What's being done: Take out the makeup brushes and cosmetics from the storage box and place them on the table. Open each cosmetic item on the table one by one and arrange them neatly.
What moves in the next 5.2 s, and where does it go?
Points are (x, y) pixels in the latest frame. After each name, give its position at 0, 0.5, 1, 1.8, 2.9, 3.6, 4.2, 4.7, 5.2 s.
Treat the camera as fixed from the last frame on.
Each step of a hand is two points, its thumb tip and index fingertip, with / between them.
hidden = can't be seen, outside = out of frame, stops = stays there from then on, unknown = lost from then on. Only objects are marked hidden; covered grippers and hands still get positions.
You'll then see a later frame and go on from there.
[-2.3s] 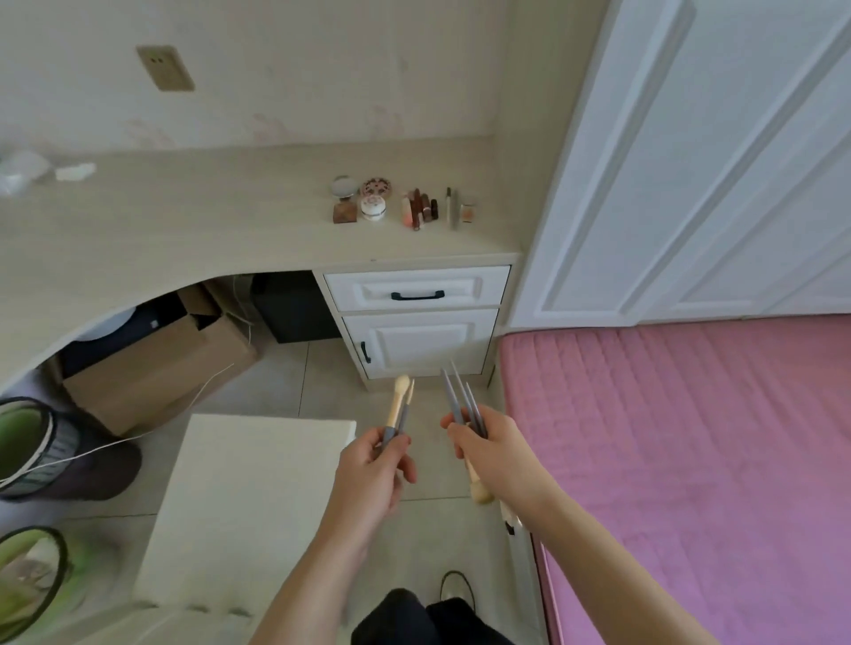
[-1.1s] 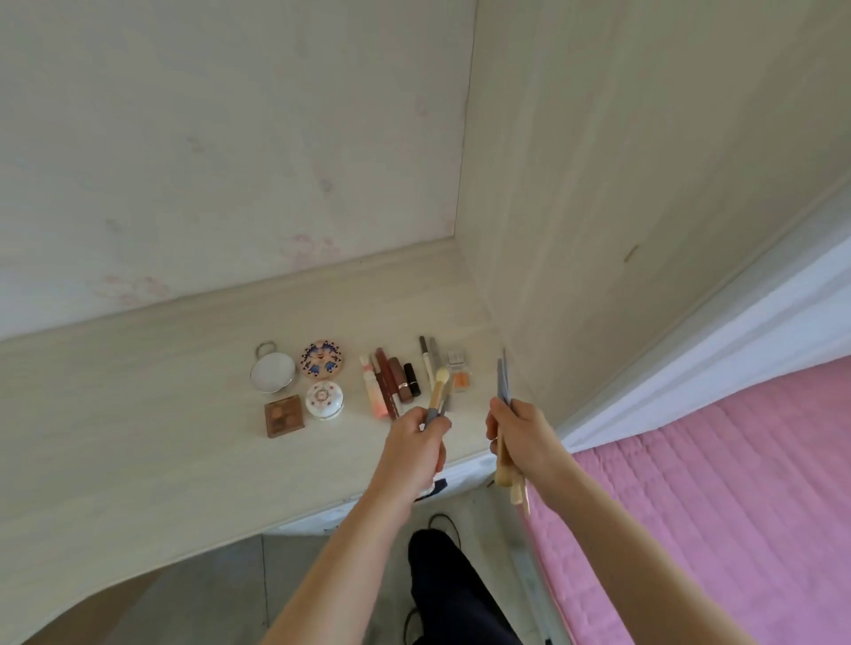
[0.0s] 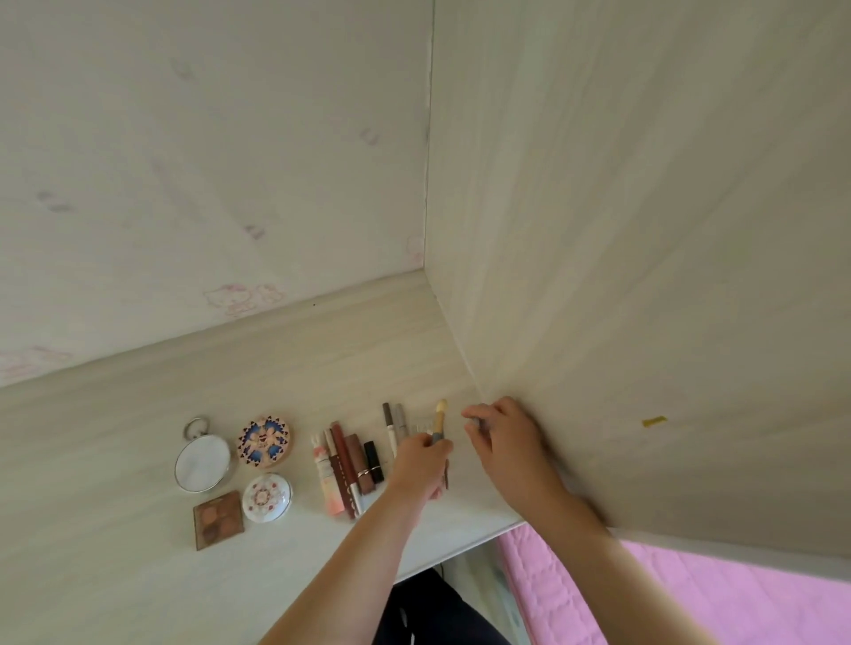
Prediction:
small bunch of gray-handled makeup brushes: (440, 428) (436, 414) (453, 411) (449, 424) (452, 437) stops
larger bunch of gray-handled makeup brushes: (483, 426) (475, 434) (483, 423) (458, 411) (471, 455) stops
round silver compact with white lid and ring: (202, 463) (202, 463) (202, 463) (202, 463) (202, 463) (200, 466) (205, 463) (81, 527) outside
left hand: (445, 449)/(448, 455) (437, 430)/(447, 431) (466, 432)/(466, 432) (465, 479)/(473, 474) (220, 505)/(238, 485) (170, 493)/(179, 458) (194, 499)/(191, 442) (43, 581)/(63, 513) outside
right hand: (471, 422)/(465, 417) (466, 460)/(463, 435) (473, 415)/(482, 420) (472, 421)/(471, 419) (298, 545)/(300, 516) (227, 500)/(237, 468) (164, 502)/(231, 440) (21, 566)/(107, 534) outside

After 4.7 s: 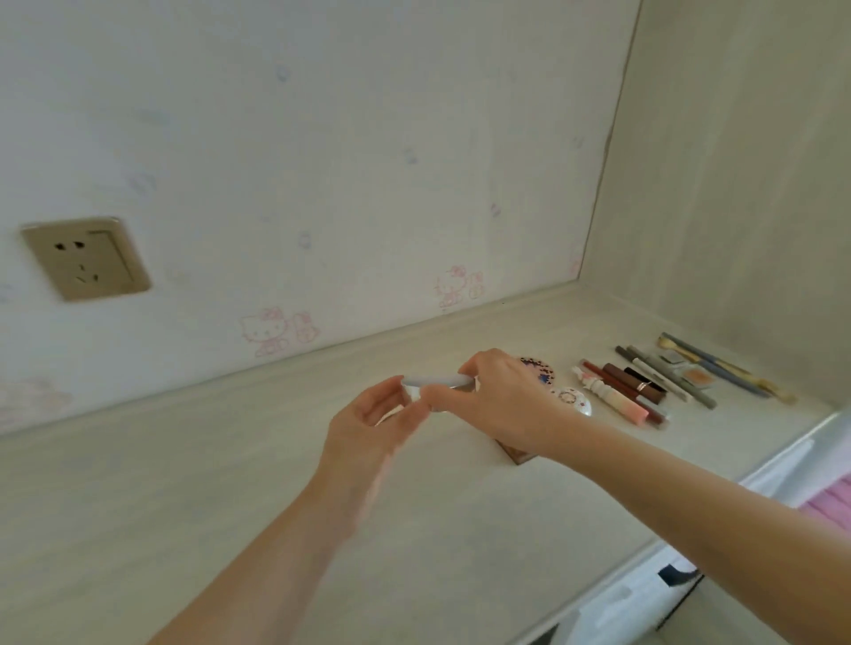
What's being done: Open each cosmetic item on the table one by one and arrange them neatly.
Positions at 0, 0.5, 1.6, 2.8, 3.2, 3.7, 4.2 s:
round silver compact with white lid and ring: (437, 386) (267, 474) (187, 477) (197, 482) (204, 485) (208, 490) (194, 492)
left hand: (436, 412)/(411, 382) (288, 512)/(276, 456) (189, 506)/(179, 444) (190, 506)/(191, 455) (200, 512)/(192, 462) (200, 518)/(196, 457) (191, 513)/(192, 456)
right hand: (417, 390)/(462, 395) (247, 471)/(328, 493) (205, 482)/(174, 447) (201, 498)/(192, 450) (204, 515)/(202, 449) (208, 523)/(183, 505) (192, 520)/(158, 495)

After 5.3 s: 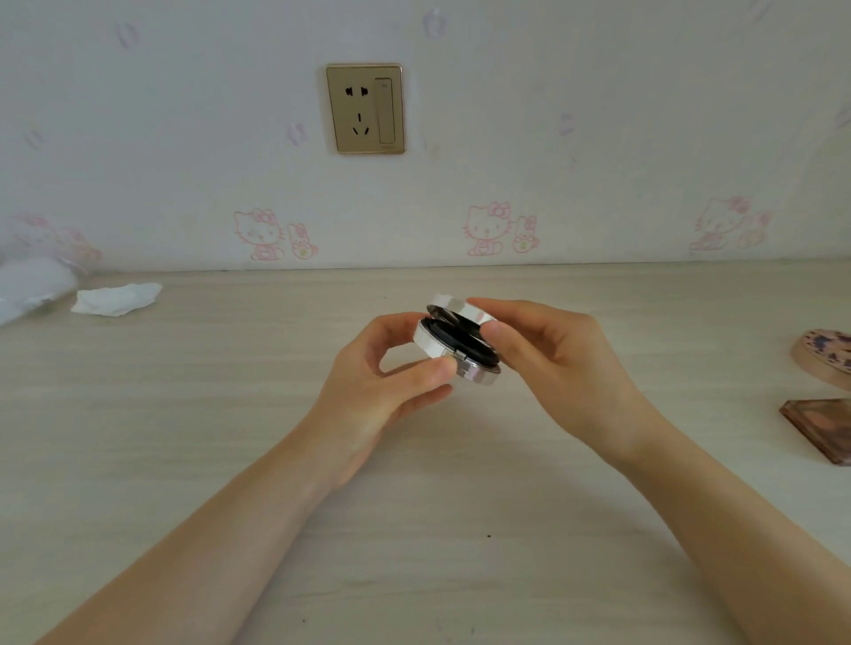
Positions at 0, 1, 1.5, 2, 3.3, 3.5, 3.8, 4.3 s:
round silver compact with white lid and ring: (459, 340) (444, 382) (451, 371) (434, 370) (433, 363) (433, 363) (434, 365) (424, 332)
left hand: (449, 367)/(439, 324) (451, 411)/(438, 336) (461, 424)/(438, 307) (448, 422)/(402, 282) (440, 410)/(404, 336) (441, 408)/(422, 364) (441, 407)/(438, 360) (412, 362)/(416, 319)
right hand: (487, 326)/(462, 304) (461, 356)/(436, 337) (467, 299)/(440, 304) (446, 291)/(425, 303) (434, 284)/(426, 305) (461, 299)/(465, 288) (456, 395)/(443, 380) (440, 352)/(436, 325)

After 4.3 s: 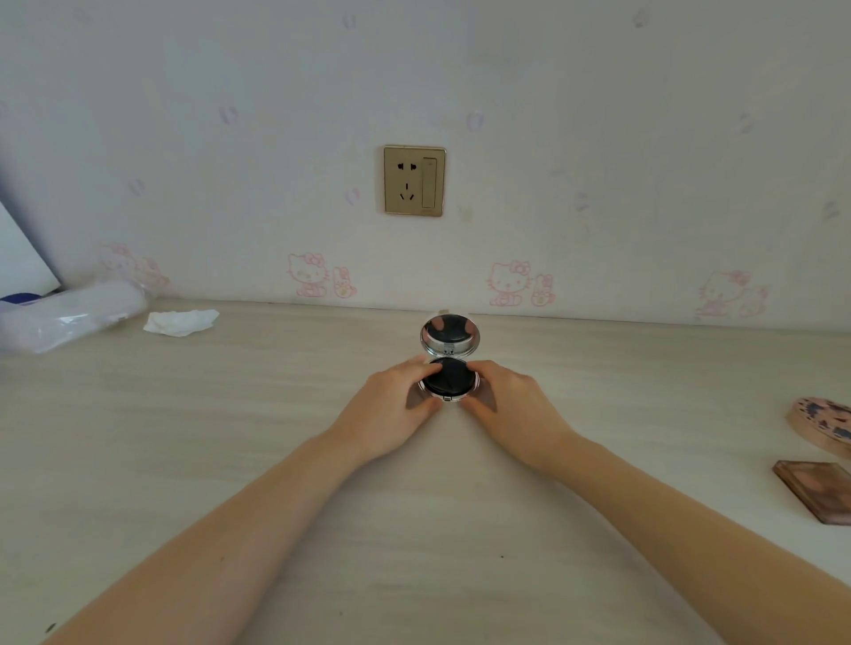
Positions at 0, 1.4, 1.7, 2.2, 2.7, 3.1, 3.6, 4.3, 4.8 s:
round silver compact with white lid and ring: (449, 371) (443, 352) stops
rose-gold compact with blue patterned lid: (823, 423) (823, 423) (823, 423) (821, 421) (827, 398) (745, 329) (575, 337) (491, 394) (490, 409)
left hand: (438, 397)/(443, 360) (596, 445)/(601, 409) (734, 454)/(728, 420) (843, 437)/(798, 403) (844, 420)/(813, 371) (755, 324)/(735, 314) (581, 350)/(573, 319) (496, 416)/(485, 361) (483, 424)/(479, 371)
right hand: (464, 390)/(460, 366) (704, 451)/(691, 397) outside outside outside (813, 347)/(799, 340) (615, 354)/(601, 353) (495, 430)/(500, 352) (500, 436)/(499, 364)

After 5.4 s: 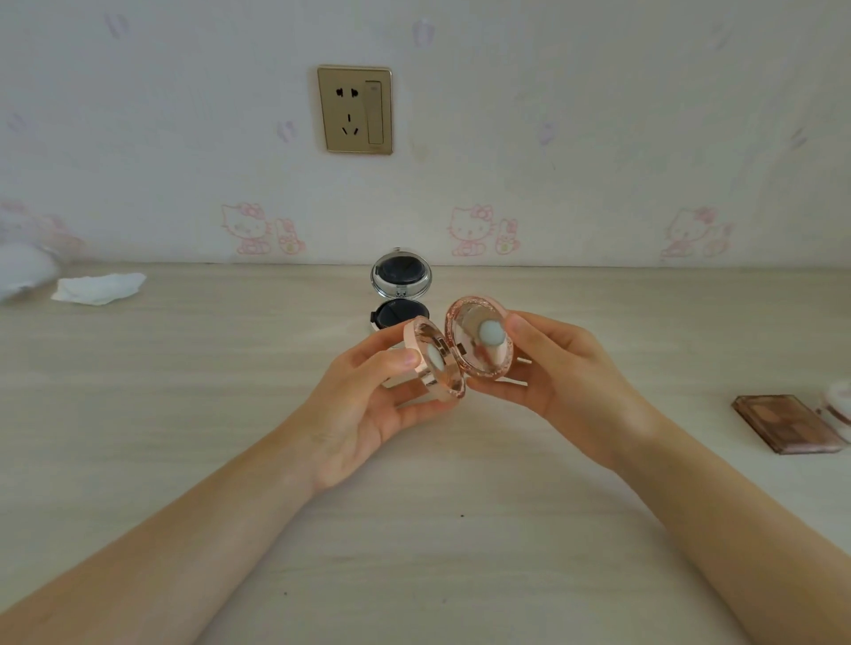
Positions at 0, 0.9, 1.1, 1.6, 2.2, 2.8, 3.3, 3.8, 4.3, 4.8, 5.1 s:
rose-gold compact with blue patterned lid: (455, 350) (480, 389) (473, 385) (470, 381) (471, 381) (480, 371) (474, 325) (466, 309) stops
white round compact with floral pattern: (839, 406) (839, 406) (839, 406) (839, 406) (839, 406) (839, 406) (839, 406) (839, 406) (839, 406) (839, 406) outside
left hand: (424, 362)/(440, 331) (486, 441)/(476, 362) (477, 430)/(467, 352) (471, 423)/(457, 364) (482, 424)/(455, 353) (490, 390)/(475, 325) (481, 343)/(465, 309) (465, 344)/(449, 331) (492, 352)/(492, 329) (693, 390)/(685, 353) (846, 436)/(816, 378)
right hand: (508, 323)/(470, 324) (495, 314)/(472, 317) (484, 310)/(464, 317) (475, 302)/(456, 310) (507, 390)/(504, 345) (483, 405)/(481, 384) (490, 351)/(489, 347) (483, 334)/(481, 324) (527, 357)/(530, 303) (774, 401)/(755, 344) outside

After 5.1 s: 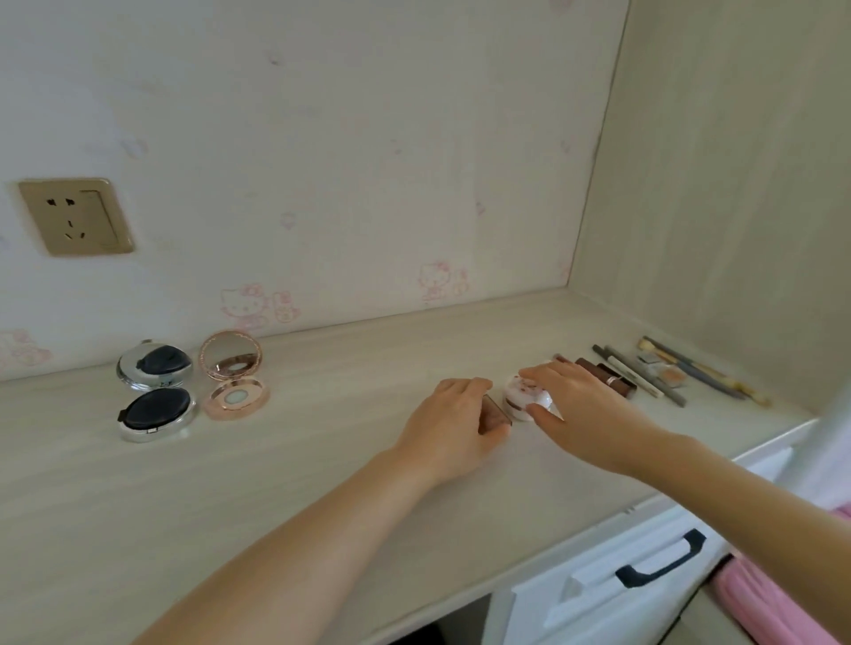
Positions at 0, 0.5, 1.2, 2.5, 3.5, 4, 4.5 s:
white round compact with floral pattern: (531, 398) (527, 394) (476, 360) (219, 421) (224, 430) stops
left hand: (503, 418)/(490, 380) (536, 407)/(512, 387) (495, 375)/(466, 333) (166, 410)/(204, 409) (170, 426)/(203, 419) (192, 442)/(193, 420) (169, 445)/(190, 427)
right hand: (527, 397)/(516, 364) (527, 394)/(526, 375) (483, 351)/(484, 334) (182, 457)/(189, 391) (203, 442)/(200, 411) (192, 457)/(185, 398) (199, 448)/(183, 403)

